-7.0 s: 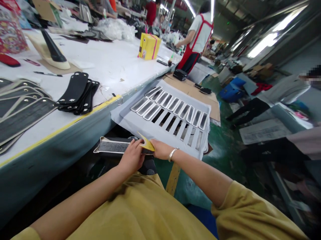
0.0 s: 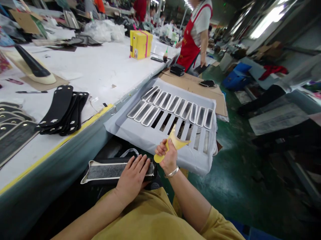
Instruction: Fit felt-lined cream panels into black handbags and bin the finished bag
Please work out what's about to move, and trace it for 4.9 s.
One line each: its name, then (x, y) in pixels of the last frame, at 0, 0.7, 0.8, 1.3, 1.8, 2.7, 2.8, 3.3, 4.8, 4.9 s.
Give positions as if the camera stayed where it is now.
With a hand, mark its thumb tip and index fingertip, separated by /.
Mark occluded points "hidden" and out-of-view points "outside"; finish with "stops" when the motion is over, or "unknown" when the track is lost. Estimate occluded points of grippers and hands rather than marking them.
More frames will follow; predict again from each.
yellow plastic scraper: (172, 143) (162, 144) (170, 140) (163, 154) (160, 153) (151, 154) (155, 153) (157, 154) (158, 145) (170, 140)
right hand: (169, 138)/(164, 143) (156, 140)/(154, 146) (159, 141)/(160, 144) (153, 162)/(156, 157) (152, 163)/(154, 158) (152, 164)/(152, 160) (150, 165)/(151, 160) (147, 162)/(151, 159) (152, 141)/(153, 150) (156, 140)/(155, 149)

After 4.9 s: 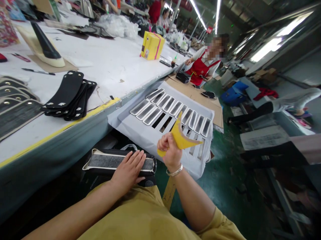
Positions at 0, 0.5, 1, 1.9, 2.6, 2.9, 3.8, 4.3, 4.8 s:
yellow plastic scraper: (178, 138) (166, 144) (163, 151) (158, 151) (154, 150) (170, 146) (171, 138) (165, 139) (178, 164)
right hand: (165, 136)/(162, 145) (157, 149)/(160, 149) (153, 159)/(156, 155) (154, 158)/(154, 154) (153, 160)/(153, 155) (159, 149)/(163, 150) (163, 136)/(164, 145) (160, 137)/(160, 146) (172, 156)/(168, 167)

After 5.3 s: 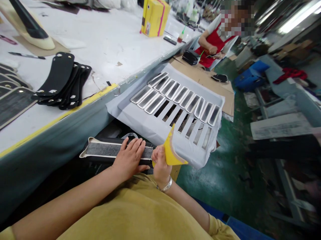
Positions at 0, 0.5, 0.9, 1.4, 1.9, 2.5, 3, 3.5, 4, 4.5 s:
yellow plastic scraper: (169, 153) (163, 159) (161, 155) (161, 155) (154, 152) (149, 151) (148, 153) (149, 151) (175, 160) (161, 143)
left hand: (148, 165)/(146, 144) (148, 167)/(147, 145) (148, 167)/(147, 145) (148, 167)/(147, 145) (149, 167)/(147, 145) (149, 165)/(145, 147) (148, 167)/(145, 149) (146, 179)/(151, 167) (145, 177)/(153, 168) (145, 172)/(153, 167)
right hand: (161, 147)/(157, 157) (156, 162)/(160, 162) (155, 163)/(158, 163) (155, 162)/(157, 162) (155, 160)/(156, 160) (154, 160)/(154, 158) (153, 161)/(152, 156) (153, 162)/(153, 156) (165, 155)/(164, 164) (153, 139)/(152, 151)

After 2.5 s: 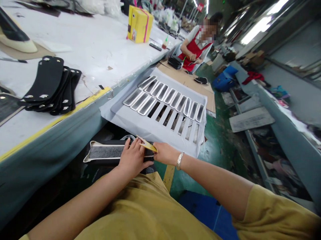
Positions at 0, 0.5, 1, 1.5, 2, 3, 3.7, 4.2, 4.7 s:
yellow plastic scraper: (150, 147) (150, 149) (150, 148) (177, 151) (162, 138) (156, 141) (184, 147) (180, 142) (156, 130)
black handbag with felt-lined cream panel: (119, 153) (120, 154) (121, 153) (121, 153) (120, 153) (121, 150) (122, 155) (122, 153) (128, 155)
left hand: (152, 160)/(147, 144) (151, 161)/(147, 146) (151, 172)/(155, 161) (150, 171)/(156, 162) (150, 166)/(156, 161) (163, 148)/(155, 126) (148, 157)/(145, 142) (154, 158)/(149, 141) (94, 146)/(88, 133)
right hand: (156, 155)/(156, 153) (156, 156)/(153, 152) (156, 157)/(155, 152) (168, 146)/(167, 155) (154, 135)/(155, 146) (144, 144)/(142, 146) (177, 142)/(176, 151) (174, 137)/(173, 147) (155, 134)/(151, 129)

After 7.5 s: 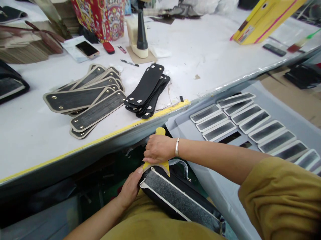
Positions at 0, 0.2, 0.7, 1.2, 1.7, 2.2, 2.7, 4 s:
yellow plastic scraper: (160, 157) (162, 158) (164, 164) (165, 171) (164, 179) (165, 180) (176, 184) (177, 157)
black handbag with felt-lined cream panel: (181, 202) (181, 202) (178, 204) (178, 207) (173, 209) (172, 209) (175, 206) (172, 203)
left hand: (142, 171)/(149, 166) (143, 170)/(152, 165) (144, 167)/(153, 163) (146, 164)/(156, 162) (147, 163)/(158, 165) (146, 169)/(156, 163) (151, 165)/(159, 163) (149, 168)/(156, 158)
right hand: (144, 161)/(152, 156) (145, 161)/(152, 157) (148, 160)/(156, 158) (153, 161)/(161, 164) (156, 164)/(162, 170) (155, 167)/(160, 169) (166, 166)/(172, 173) (176, 150)/(170, 144)

